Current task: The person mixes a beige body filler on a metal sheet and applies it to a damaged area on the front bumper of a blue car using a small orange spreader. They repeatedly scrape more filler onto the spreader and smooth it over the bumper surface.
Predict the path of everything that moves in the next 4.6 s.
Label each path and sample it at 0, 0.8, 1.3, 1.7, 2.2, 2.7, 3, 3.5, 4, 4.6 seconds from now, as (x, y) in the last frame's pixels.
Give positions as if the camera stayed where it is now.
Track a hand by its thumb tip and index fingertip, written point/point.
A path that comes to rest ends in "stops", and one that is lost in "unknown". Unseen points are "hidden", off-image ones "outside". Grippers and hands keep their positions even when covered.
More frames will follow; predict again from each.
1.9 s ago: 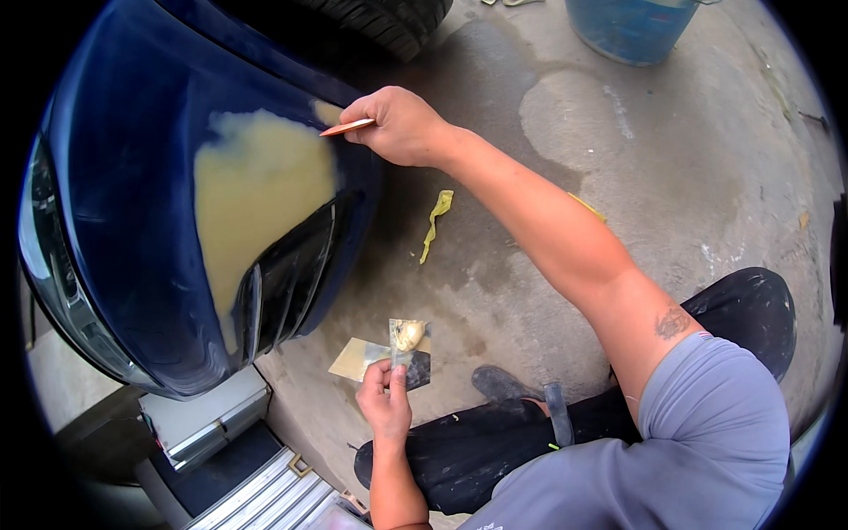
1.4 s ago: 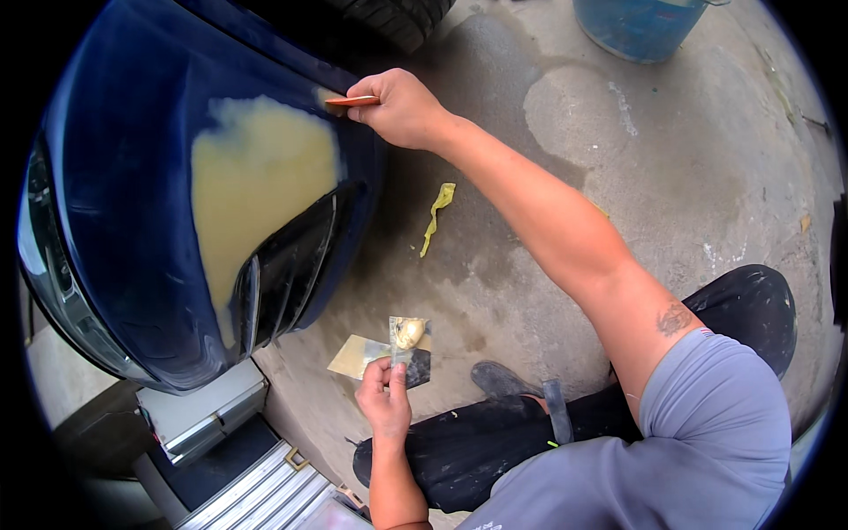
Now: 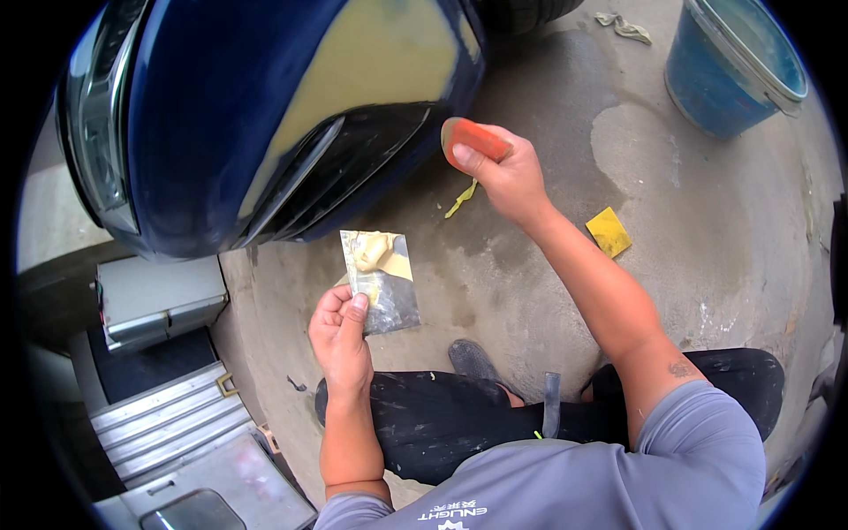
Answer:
small orange spreader: (473, 143) (433, 200) (495, 59) (484, 76) (497, 64) (463, 101) (492, 53) (448, 119) (466, 91) (473, 52)
metal sheets with beige filler: (379, 280) (317, 305) (339, 302) (342, 307) (344, 306) (345, 306) (348, 304) (348, 306) stops
left hand: (362, 296)/(363, 288) (312, 326)/(310, 315) (330, 318)/(330, 311) (334, 321)/(333, 314) (336, 321)/(335, 314) (339, 322)/(337, 315) (342, 320)/(341, 312) (344, 322)/(342, 315) stops
right hand: (457, 162)/(453, 152) (428, 211)/(420, 201) (479, 69)/(476, 56) (470, 82)/(467, 75) (480, 68)/(478, 60) (455, 105)/(445, 94) (477, 57)/(471, 48) (444, 116)/(435, 105) (453, 92)/(448, 81) (459, 57)/(453, 46)

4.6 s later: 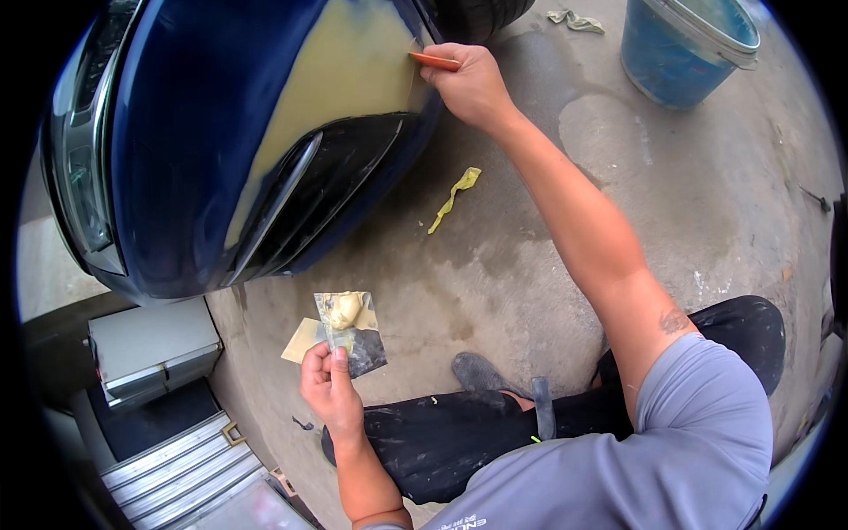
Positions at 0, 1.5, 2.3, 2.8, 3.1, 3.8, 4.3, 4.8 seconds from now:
small orange spreader: (435, 61) (423, 67) (414, 74) outside (408, 89) (422, 10) (405, 112) (410, 30)
right hand: (422, 68)/(414, 58) (412, 73)/(406, 64) (409, 80)/(394, 71) (410, 9)/outside (399, 92)/(393, 84) (408, 24)/(400, 13) (405, 105)/(396, 103) (395, 46)/(388, 33)

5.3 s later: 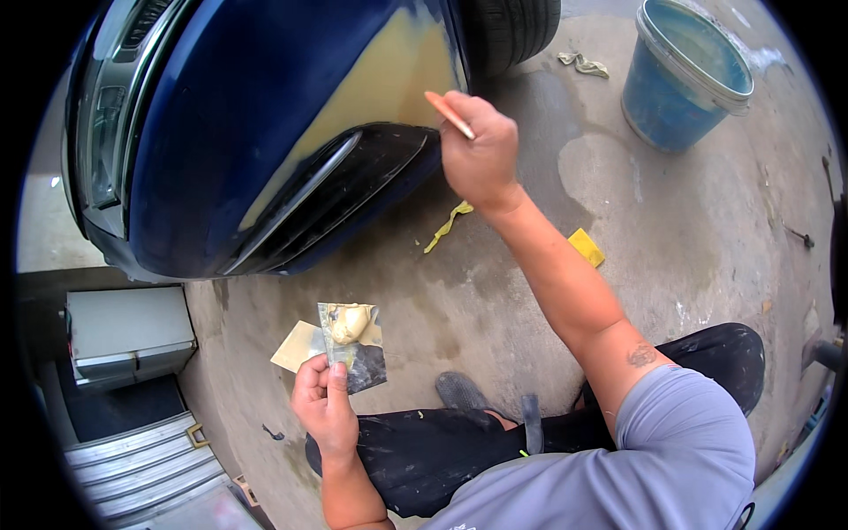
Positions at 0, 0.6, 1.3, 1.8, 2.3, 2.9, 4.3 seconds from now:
small orange spreader: (449, 114) (416, 116) (434, 44) (415, 142) (389, 326) (467, 123) outside
metal sheets with beige filler: (341, 346) (341, 346) (338, 345) (341, 342) (341, 339) (329, 336) (365, 315)
left hand: (338, 366)/(333, 357) (338, 365)/(334, 357) (333, 365)/(332, 358) (338, 365)/(334, 356) (342, 362)/(340, 351) (326, 360)/(322, 349) (360, 329)/(361, 323)
right hand: (445, 105)/(440, 102) (414, 117)/(407, 111) (421, 59)/(414, 46) (420, 139)/(407, 130) (403, 342)/(394, 336) (444, 143)/(434, 124) (453, 5)/outside

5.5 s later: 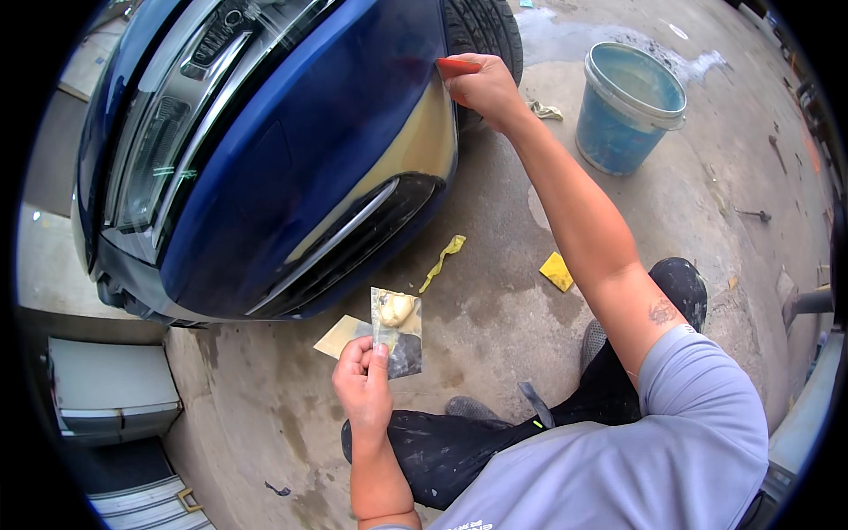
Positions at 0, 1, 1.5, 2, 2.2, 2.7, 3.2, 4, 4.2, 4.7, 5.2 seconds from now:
small orange spreader: (458, 68) (451, 129) (449, 106) (371, 217) (408, 184) (479, 73) (353, 219) (466, 70) (436, 129) (459, 126) (446, 118)
right hand: (446, 84)/(436, 72) (444, 132)/(435, 132) (433, 124)/(425, 110) (379, 220)/(364, 211) (405, 192)/(395, 182) (464, 83)/(457, 71) (369, 222)/(361, 218) (455, 87)/(446, 73) (429, 134)/(418, 125) (450, 127)/(444, 132) (439, 132)/(426, 118)

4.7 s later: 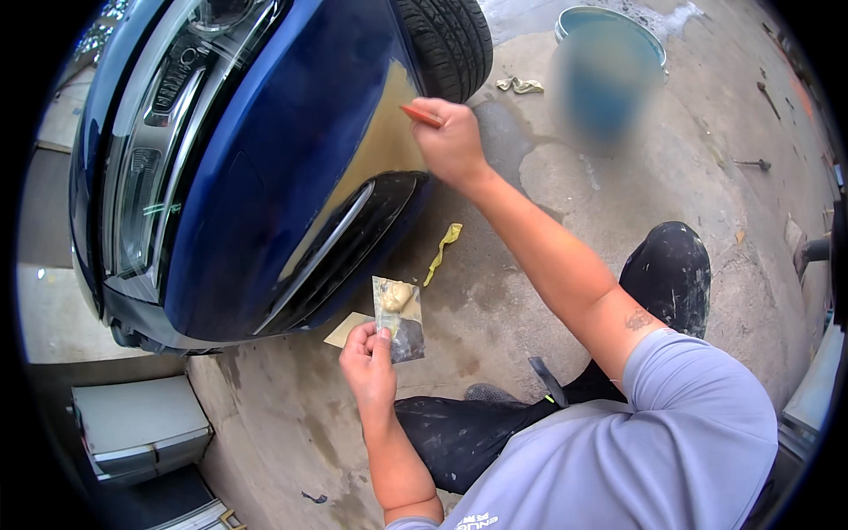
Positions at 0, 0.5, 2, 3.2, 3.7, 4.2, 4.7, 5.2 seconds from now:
small orange spreader: (423, 115) (411, 109) (384, 195) (408, 101) (424, 96) (380, 188) (402, 113) (402, 119)
left hand: (386, 331)/(386, 326) (384, 340)/(384, 337) stops
right hand: (414, 118)/(409, 124) (406, 124)/(392, 113) (393, 191)/(390, 188) (402, 115)/(392, 105) (418, 106)/(409, 103) (388, 177)/(384, 182) (400, 128)/(384, 118) (403, 126)/(391, 116)

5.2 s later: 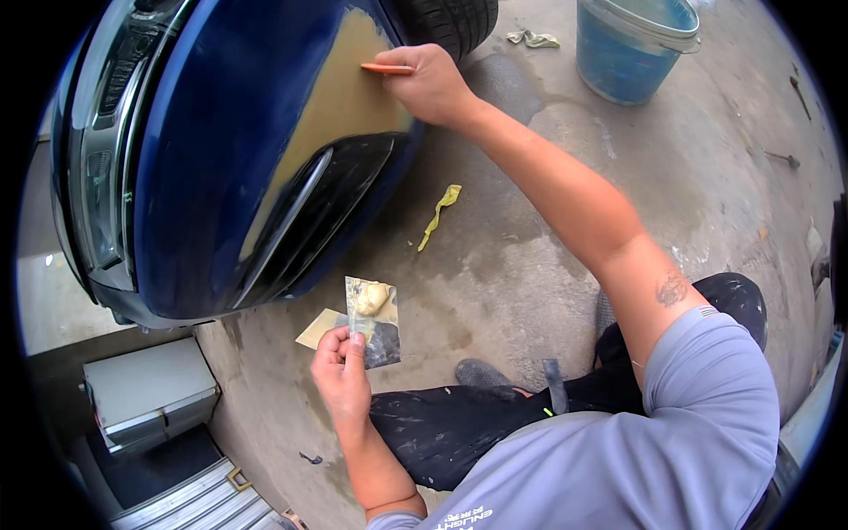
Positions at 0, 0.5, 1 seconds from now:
small orange spreader: (387, 69) (441, 152) (366, 260)
metal sheets with beige filler: (364, 322) (364, 313) (341, 323)
left hand: (358, 335)/(359, 331) (356, 333)/(358, 327) (332, 341)/(330, 326)
right hand: (388, 78)/(372, 66) (442, 155)/(434, 150) (382, 284)/(350, 262)

